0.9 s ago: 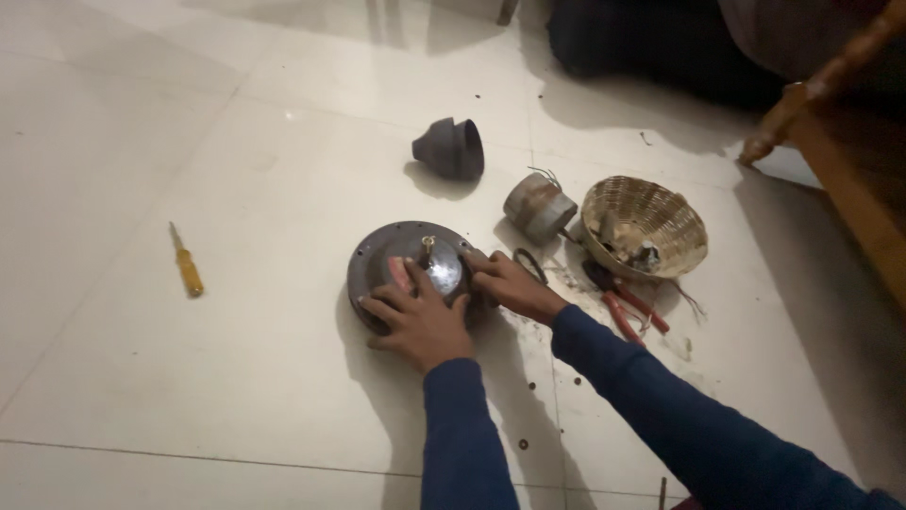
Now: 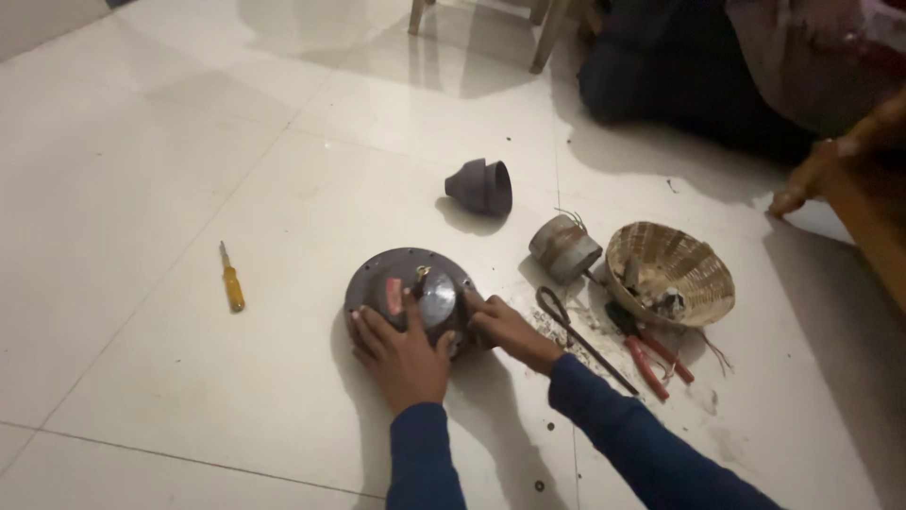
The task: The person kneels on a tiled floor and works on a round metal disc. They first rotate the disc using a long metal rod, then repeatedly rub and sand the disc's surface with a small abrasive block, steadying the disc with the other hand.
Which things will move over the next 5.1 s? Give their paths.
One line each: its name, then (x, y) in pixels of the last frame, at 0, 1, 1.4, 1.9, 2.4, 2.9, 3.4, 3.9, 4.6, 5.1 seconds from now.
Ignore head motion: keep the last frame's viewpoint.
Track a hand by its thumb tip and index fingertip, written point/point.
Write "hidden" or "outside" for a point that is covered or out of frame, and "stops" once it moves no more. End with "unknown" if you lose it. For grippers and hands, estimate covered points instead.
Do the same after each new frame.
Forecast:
round dark metal disc (fan motor housing): (411, 303) (360, 312) (358, 311) (360, 310) (358, 309) (362, 307) (366, 308) (366, 304) (375, 309) (379, 310)
small brown abrasive piece: (470, 303) (411, 328) (414, 319) (415, 311) (421, 294) (422, 278) (429, 311) (421, 358) (438, 282) (430, 265)
left hand: (451, 335)/(403, 291) (409, 354)/(335, 289) (404, 359)/(333, 289) (407, 355)/(336, 286) (404, 354)/(334, 287) (407, 352)/(340, 283) (385, 367)/(344, 275) (409, 314)/(343, 277) (416, 314)/(367, 271) (421, 318)/(373, 265)
right hand: (475, 319)/(463, 297) (417, 351)/(422, 316) (420, 341)/(419, 311) (419, 333)/(421, 300) (423, 308)/(418, 298) (425, 300)/(415, 289) (425, 314)/(419, 305) (420, 356)/(418, 360) (436, 300)/(431, 289) (435, 282)/(426, 273)

